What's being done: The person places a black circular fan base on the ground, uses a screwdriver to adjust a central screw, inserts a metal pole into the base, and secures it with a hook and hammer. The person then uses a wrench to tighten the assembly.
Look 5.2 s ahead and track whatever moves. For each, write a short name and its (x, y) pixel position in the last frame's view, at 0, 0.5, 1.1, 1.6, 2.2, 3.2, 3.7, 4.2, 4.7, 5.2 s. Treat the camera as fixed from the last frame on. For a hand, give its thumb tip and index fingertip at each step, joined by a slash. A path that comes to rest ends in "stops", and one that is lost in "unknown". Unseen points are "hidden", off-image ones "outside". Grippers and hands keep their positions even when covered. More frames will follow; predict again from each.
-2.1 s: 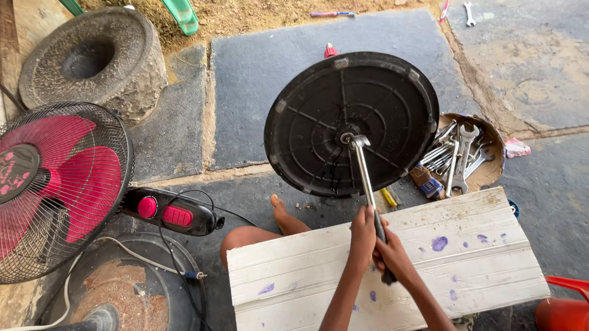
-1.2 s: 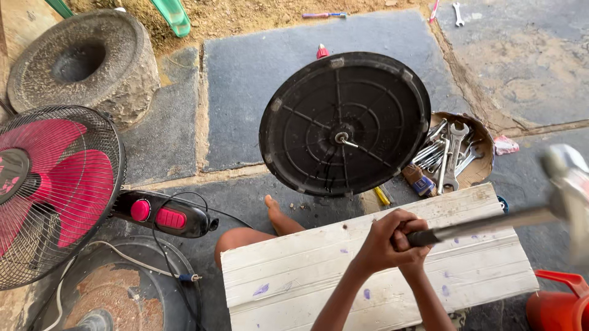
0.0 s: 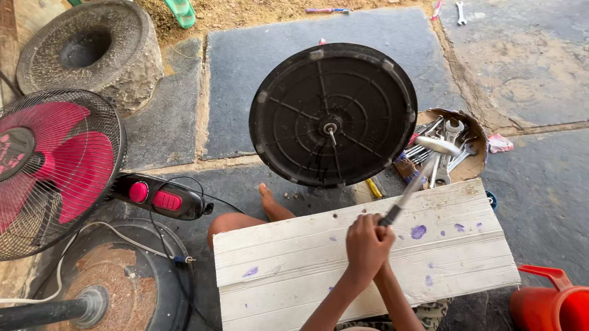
steel claw hammer with black grip: (410, 190) (355, 194) (348, 187) (384, 197) (412, 204) (355, 210) (356, 206) (363, 206) (359, 209) (372, 213)
L-shaped metal hook bolt: (332, 135) (348, 139) (344, 136) (333, 137) (333, 133) (342, 133) (337, 134) stops
left hand: (388, 230)/(376, 224) (351, 226)/(337, 226) (346, 216)/(331, 218) (364, 221)/(351, 218) (387, 225)/(369, 209) (371, 216)/(366, 229) (362, 192)/(368, 209) (366, 199)/(372, 214) (350, 217)/(377, 229) (382, 213)/(389, 221)
right hand: (376, 226)/(372, 234) (338, 230)/(335, 240) (329, 225)/(328, 227) (338, 226)/(342, 225) (353, 228)/(356, 224) (358, 223)/(354, 232) (363, 193)/(355, 210) (371, 195)/(363, 215) (373, 246)/(377, 234) (388, 239)/(389, 229)

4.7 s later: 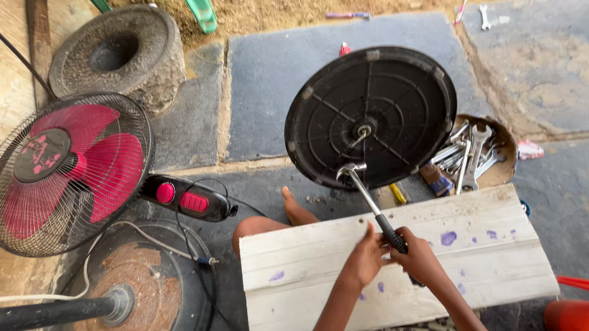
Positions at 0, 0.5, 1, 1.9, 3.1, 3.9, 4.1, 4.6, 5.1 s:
steel claw hammer with black grip: (377, 213) (390, 218) (385, 186) (393, 185) (394, 207) (391, 176) (391, 197) stops
left hand: (371, 221)/(397, 234) (400, 218)/(406, 227) (395, 187)/(405, 191) (401, 183)/(410, 187) (405, 197)/(416, 200) (401, 171)/(411, 181) (401, 188)/(412, 194) stops
right hand: (392, 251)/(395, 240) (409, 244)/(408, 234) (412, 212)/(407, 194) (420, 199)/(411, 187) (417, 202)/(406, 203) (424, 189)/(409, 184) (417, 195)/(402, 197) (422, 196)/(407, 200) (421, 191)/(419, 207)

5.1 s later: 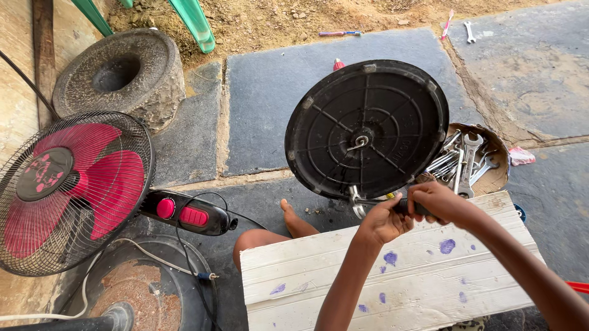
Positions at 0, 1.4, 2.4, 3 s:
steel claw hammer with black grip: (387, 203) (393, 180) (385, 180) (387, 196)
left hand: (399, 192)/(408, 200) (409, 174)/(415, 182) (395, 169)/(409, 179) (397, 187)/(408, 198)
right hand: (413, 196)/(411, 212) (434, 179)/(429, 195) (428, 177)/(423, 190) (422, 189)/(419, 206)

